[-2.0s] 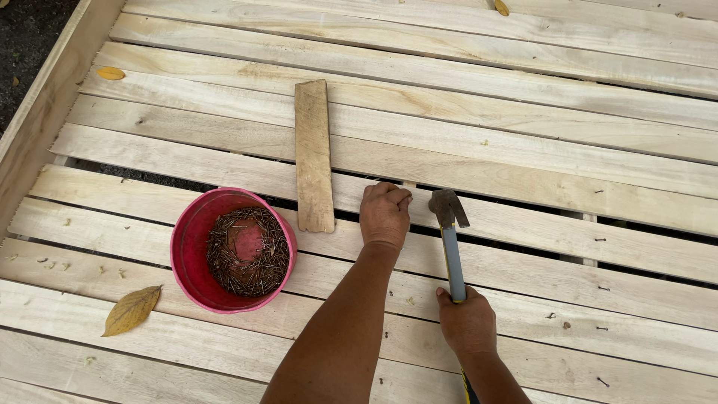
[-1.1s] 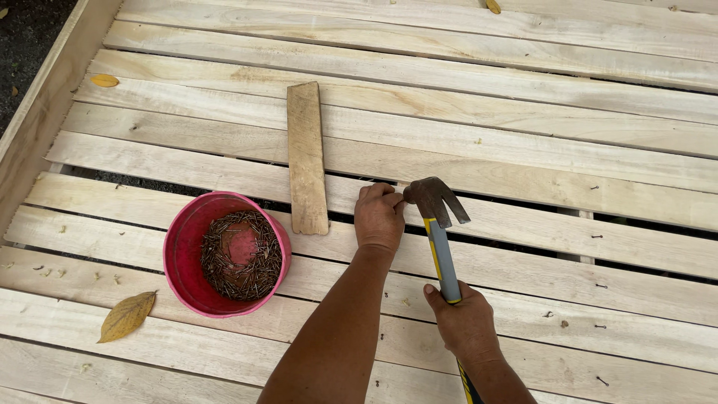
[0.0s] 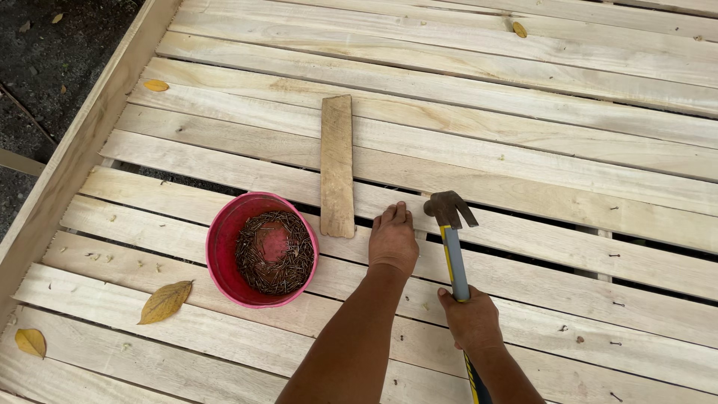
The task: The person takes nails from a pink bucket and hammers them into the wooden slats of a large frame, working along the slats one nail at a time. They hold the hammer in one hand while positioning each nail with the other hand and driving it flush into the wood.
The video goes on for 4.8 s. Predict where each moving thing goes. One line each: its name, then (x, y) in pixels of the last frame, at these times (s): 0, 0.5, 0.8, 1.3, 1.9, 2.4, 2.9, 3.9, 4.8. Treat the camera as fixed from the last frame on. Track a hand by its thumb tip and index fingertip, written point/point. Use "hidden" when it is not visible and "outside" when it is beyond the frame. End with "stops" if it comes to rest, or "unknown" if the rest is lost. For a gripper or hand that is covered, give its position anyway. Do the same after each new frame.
claw hammer with grey and yellow handle: (455, 266) (454, 265) (453, 263) (462, 266) (467, 261) (467, 262) (457, 261) (446, 217) (448, 212)
pink bucket of nails: (261, 250) (261, 250) (261, 250) (261, 250) (265, 249) (297, 198) stops
short scrap wood plank: (337, 166) (337, 166) (337, 166) (337, 166) (337, 166) (350, 160) stops
left hand: (406, 233)/(407, 211) (408, 238)/(408, 212) (409, 236)/(410, 212) (411, 239)/(410, 211) (329, 198)/(267, 186) (340, 189)/(338, 170) (330, 206)/(330, 202) (291, 184)/(297, 174) (316, 205)/(316, 197)
right hand: (437, 290)/(447, 307) (440, 292)/(447, 304) (438, 288)/(449, 304) (447, 287)/(455, 306) (454, 286)/(461, 302) (453, 288)/(463, 304) (445, 285)/(455, 297) (434, 235)/(445, 252) (447, 239)/(456, 239)

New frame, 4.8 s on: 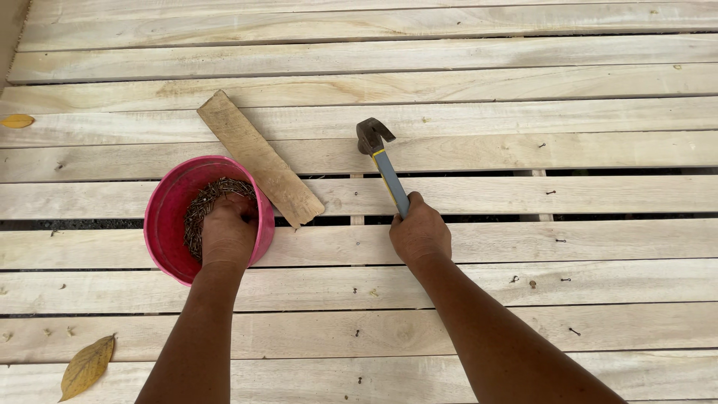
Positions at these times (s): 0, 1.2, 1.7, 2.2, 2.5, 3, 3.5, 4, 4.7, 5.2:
claw hammer with grey and yellow handle: (394, 189) (399, 190) (402, 189) (404, 187) (404, 188) (406, 189) (409, 196) (408, 202) (409, 196) (406, 191)
small metal nail: hidden (236, 212) (230, 203) (223, 203) (230, 205) (239, 188) (336, 155) (357, 160) stops
left hand: (254, 215)/(253, 206) (243, 208)/(244, 206) (234, 204)/(238, 194) (225, 201)/(230, 194) (234, 202)/(226, 195) (247, 182)/(245, 170) (337, 155)/(338, 156) (359, 160)/(359, 157) stops
right hand: (398, 217)/(408, 214) (391, 197)/(406, 191) (394, 195)/(407, 192) (395, 194)/(409, 189) (396, 194)/(410, 189) (397, 197)/(411, 191) (396, 218)/(416, 225) (397, 219)/(414, 231) (397, 218)/(414, 229) (394, 216)/(411, 225)

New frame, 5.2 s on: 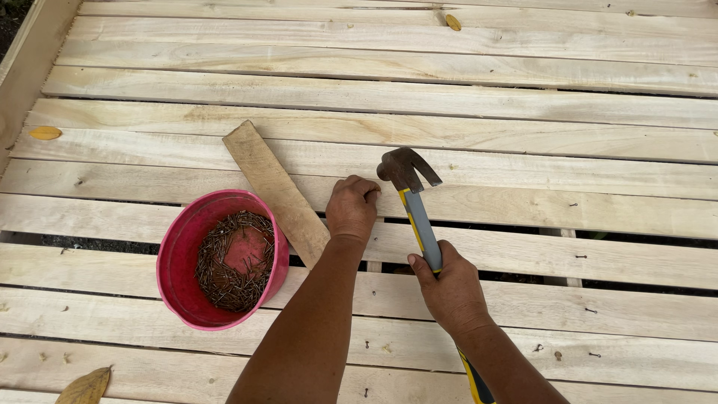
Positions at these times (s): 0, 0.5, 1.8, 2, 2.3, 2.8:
claw hammer with grey and yellow handle: (424, 232) (421, 239) (440, 238) stops
left hand: (377, 191)/(378, 193) (372, 196)/(376, 193) (285, 232)/(281, 211) (285, 230)/(290, 219) (290, 233)/(294, 227) (271, 223)/(273, 223)
right hand: (409, 258)/(426, 268) (409, 262)/(430, 274) (421, 252)/(439, 273) stops

